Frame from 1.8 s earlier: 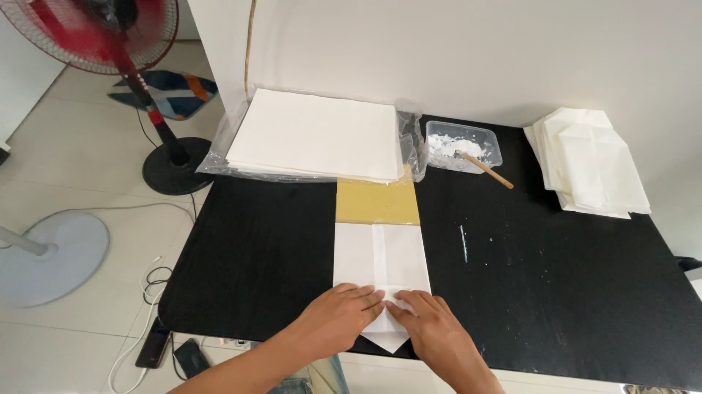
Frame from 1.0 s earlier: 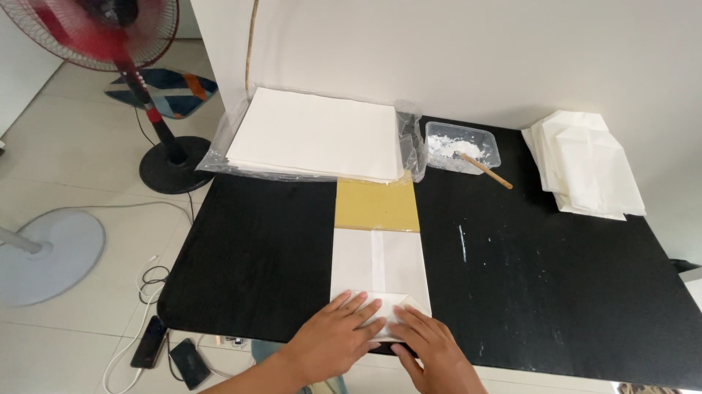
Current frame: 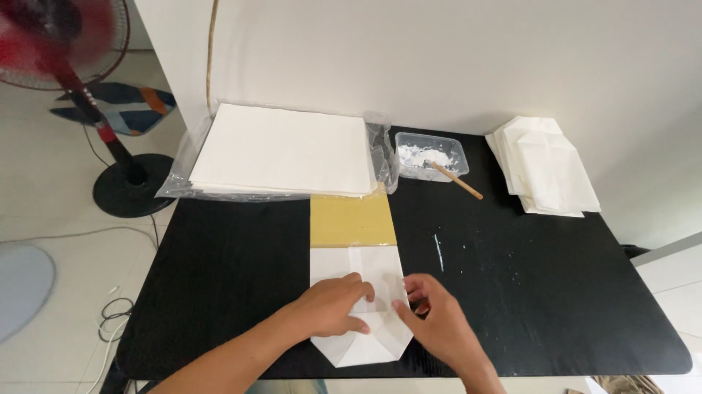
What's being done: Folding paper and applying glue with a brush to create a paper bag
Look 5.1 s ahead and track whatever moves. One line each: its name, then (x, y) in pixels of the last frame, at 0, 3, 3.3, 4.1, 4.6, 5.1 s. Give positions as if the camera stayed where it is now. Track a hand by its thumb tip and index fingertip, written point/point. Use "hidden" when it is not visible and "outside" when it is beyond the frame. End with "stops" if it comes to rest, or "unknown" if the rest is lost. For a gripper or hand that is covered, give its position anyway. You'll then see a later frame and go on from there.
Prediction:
white paper bag: (359, 301) hidden (362, 285) (363, 305) stops
wooden glue brush: (454, 178) (486, 154) (518, 197) (493, 343) (488, 360) (513, 372)
right hand: (395, 302)/(402, 287) (484, 150)/(474, 149) (518, 191)/(506, 187) (454, 347)/(443, 352) (443, 365)/(435, 374) (465, 379)/(454, 382)

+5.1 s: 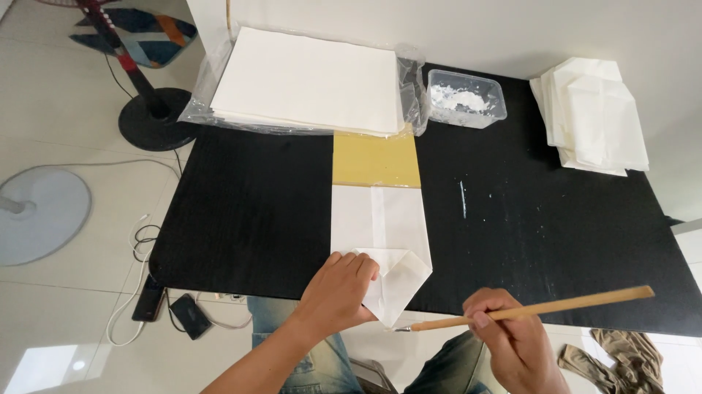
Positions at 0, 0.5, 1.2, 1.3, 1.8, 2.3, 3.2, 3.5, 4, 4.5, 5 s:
wooden glue brush: (524, 311) (504, 296) (539, 305) (533, 284) (475, 262) (533, 266) (456, 266) (527, 267) (466, 275) (507, 274) (496, 289)
left hand: (376, 314)/(373, 279) (377, 313)/(370, 279) (383, 315)/(371, 278) (382, 316)/(371, 278) (374, 314)/(374, 257) (374, 312)/(377, 263) (375, 319)/(372, 252) stops
right hand: (474, 313)/(463, 316) (460, 296)/(451, 302) (498, 299)/(486, 308) (492, 280)/(478, 289) (451, 259)/(445, 275) (492, 262)/(480, 277) (416, 272)/(417, 281) (475, 268)/(471, 275) (424, 280)/(426, 286) (465, 272)/(453, 280) (447, 288)/(446, 294)

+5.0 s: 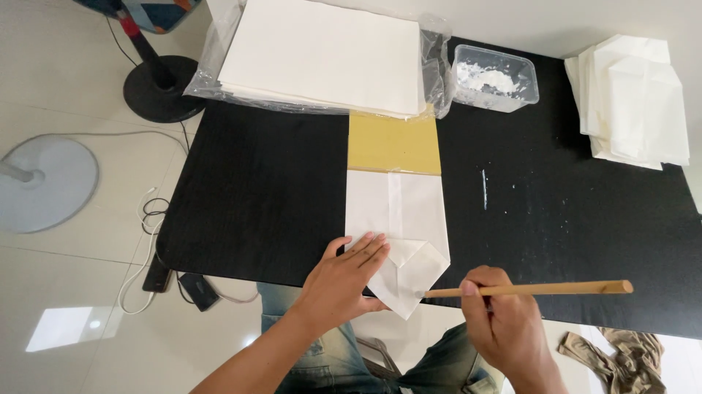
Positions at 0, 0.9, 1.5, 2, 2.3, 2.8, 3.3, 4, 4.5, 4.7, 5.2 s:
wooden glue brush: (521, 290) (503, 281) (507, 296) (556, 310) (522, 312) (514, 305) (511, 308) (531, 316) (550, 324) (533, 323) (553, 333)
left hand: (389, 304)/(387, 246) (372, 302)/(381, 246) (386, 309)/(389, 257) (382, 305)/(387, 257) (385, 309)/(390, 257) (390, 308)/(385, 251) (381, 303)/(382, 252) (388, 313)/(389, 257) stops
right hand: (468, 285)/(466, 290) (466, 276)/(454, 284) (459, 290)/(453, 295) (514, 296)/(500, 303) (469, 303)/(462, 306) (476, 295)/(465, 304) (465, 297)/(455, 302) (477, 305)/(468, 310) (503, 306)/(491, 314) (479, 312)/(470, 318) (500, 318)/(487, 323)

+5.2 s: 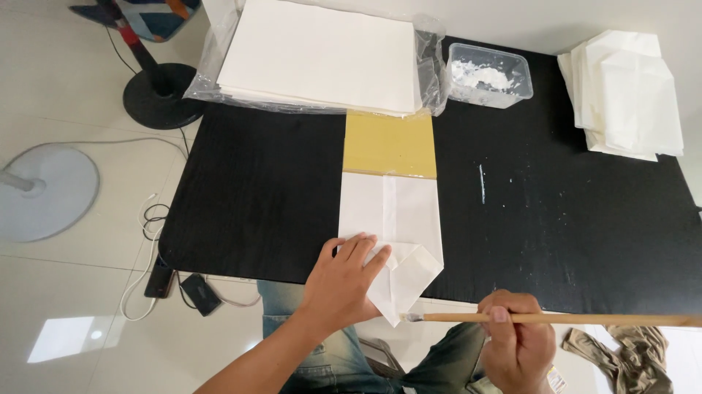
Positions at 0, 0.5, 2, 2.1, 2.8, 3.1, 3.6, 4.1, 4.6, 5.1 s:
wooden glue brush: (553, 318) (545, 325) (500, 345) (501, 347) (490, 363) (501, 370) (517, 303) (512, 289) (524, 289) (569, 309)
left hand: (391, 308)/(388, 252) (389, 305)/(389, 250) (397, 306)/(389, 250) (396, 307)/(391, 251) (394, 307)/(393, 251) (394, 305)/(392, 249) (374, 297)/(378, 247) (380, 305)/(384, 256) stops
right hand: (500, 306)/(487, 312) (488, 316)/(483, 326) (461, 321)/(466, 317) (461, 320)/(460, 322) (469, 338)/(465, 347) (472, 346)/(466, 356) (483, 291)/(468, 292) (487, 280)/(474, 286) (504, 279)/(487, 287) (512, 292)/(500, 294)

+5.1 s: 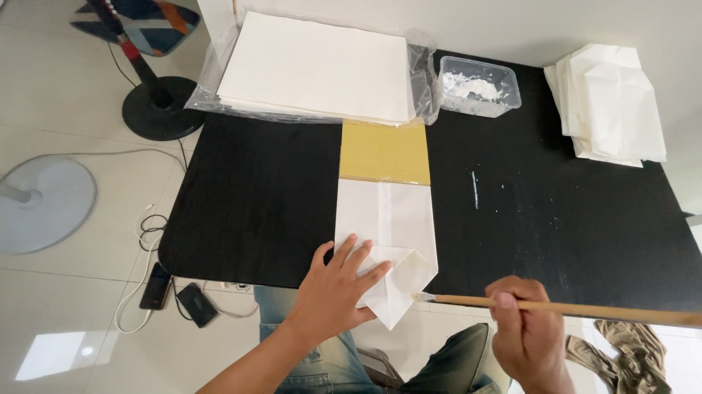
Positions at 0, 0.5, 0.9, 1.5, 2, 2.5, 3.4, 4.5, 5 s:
wooden glue brush: (559, 309) (481, 282) (464, 278) (536, 308) (490, 297) (516, 315) (507, 321) (537, 326) (567, 140)
left hand: (379, 312)/(387, 265) (371, 305)/(374, 249) (370, 312)/(371, 244) (375, 302)/(380, 256) (377, 304)/(377, 253) (385, 310)/(380, 253) (375, 307)/(378, 254) (388, 303)/(377, 253) (395, 281)/(376, 246)
right hand: (504, 293)/(493, 296) (436, 281)/(432, 283) (426, 278)/(417, 282) (480, 296)/(473, 294) (442, 291)/(435, 293) (457, 304)/(453, 303) (453, 313)/(448, 315) (491, 314)/(481, 322) (545, 123)/(542, 116)

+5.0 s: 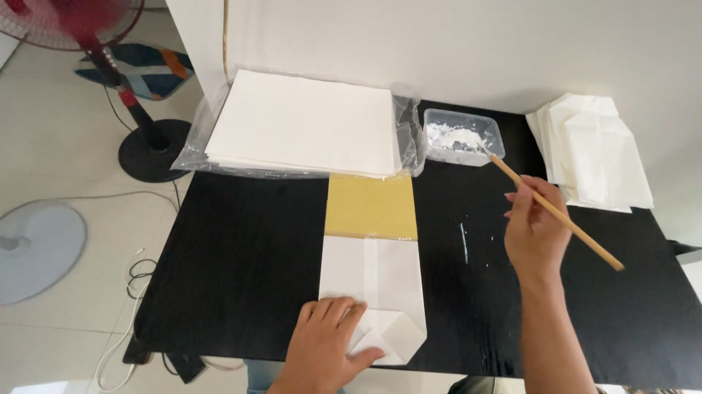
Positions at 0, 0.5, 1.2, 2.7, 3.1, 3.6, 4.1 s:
white paper bag: (372, 298) (372, 293) (370, 298) (366, 307) (357, 349) (366, 341) (360, 349)
yellow cardboard template: (371, 206) (371, 206) (371, 206) (371, 206) (366, 236) (376, 225) (380, 262)
wooden glue brush: (548, 206) (494, 159) (487, 164) stops
left hand: (385, 349)/(365, 309) (382, 331)/(366, 319) (386, 345)/(383, 313) (360, 393)/(359, 346) outside/(345, 351) outside/(352, 337) outside
right hand: (525, 187)/(523, 179) (478, 156)/(478, 150) (462, 259)/(472, 233) outside/(369, 347) (383, 293)/(391, 263) (378, 211)/(403, 199) (413, 323)/(415, 316)

